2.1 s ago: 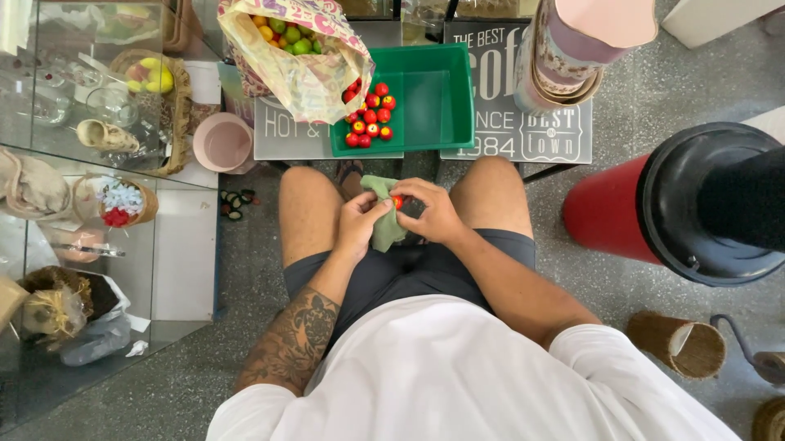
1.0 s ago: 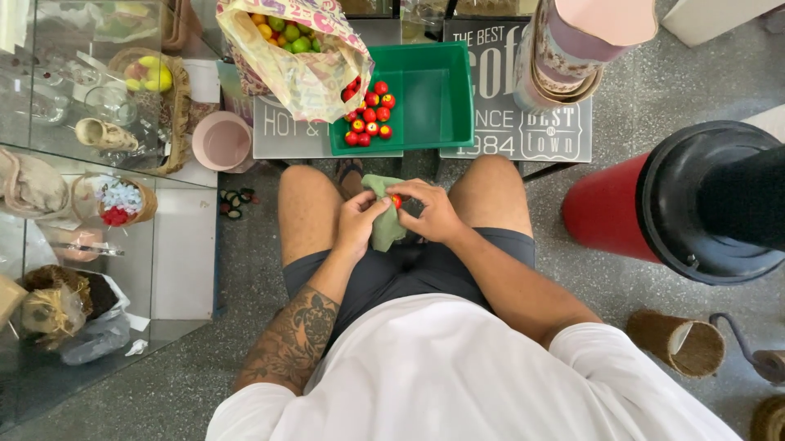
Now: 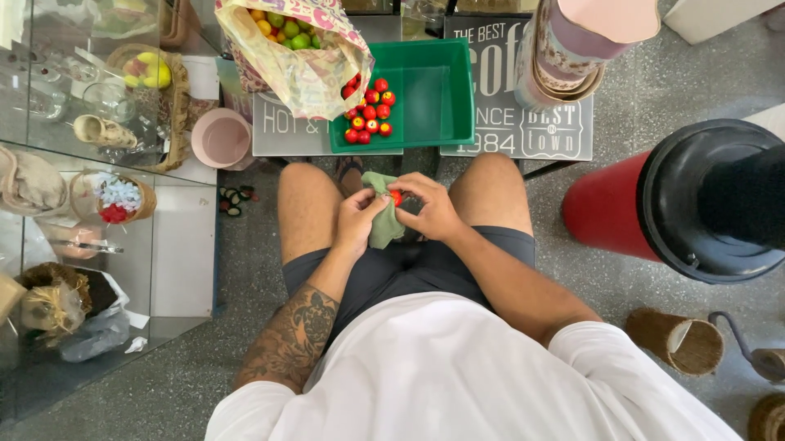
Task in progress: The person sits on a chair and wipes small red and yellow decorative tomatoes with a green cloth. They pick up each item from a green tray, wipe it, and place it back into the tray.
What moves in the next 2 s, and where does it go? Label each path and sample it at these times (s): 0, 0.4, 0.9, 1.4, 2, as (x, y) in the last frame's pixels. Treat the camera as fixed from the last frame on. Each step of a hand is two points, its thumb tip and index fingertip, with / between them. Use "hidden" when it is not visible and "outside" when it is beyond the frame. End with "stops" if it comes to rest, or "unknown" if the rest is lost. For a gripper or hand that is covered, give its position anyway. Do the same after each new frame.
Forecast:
small red and yellow tomato: (396, 197) (394, 197) (394, 198) (410, 195) (418, 202)
left hand: (392, 195)/(387, 190) (384, 188)/(393, 195) (389, 193)/(385, 192) (397, 194)/(391, 194) (403, 194)/(405, 193)
right hand: (393, 207)/(390, 186) (391, 206)/(388, 186) (392, 206)/(392, 186) (404, 203)/(408, 184) (418, 207)/(414, 196)

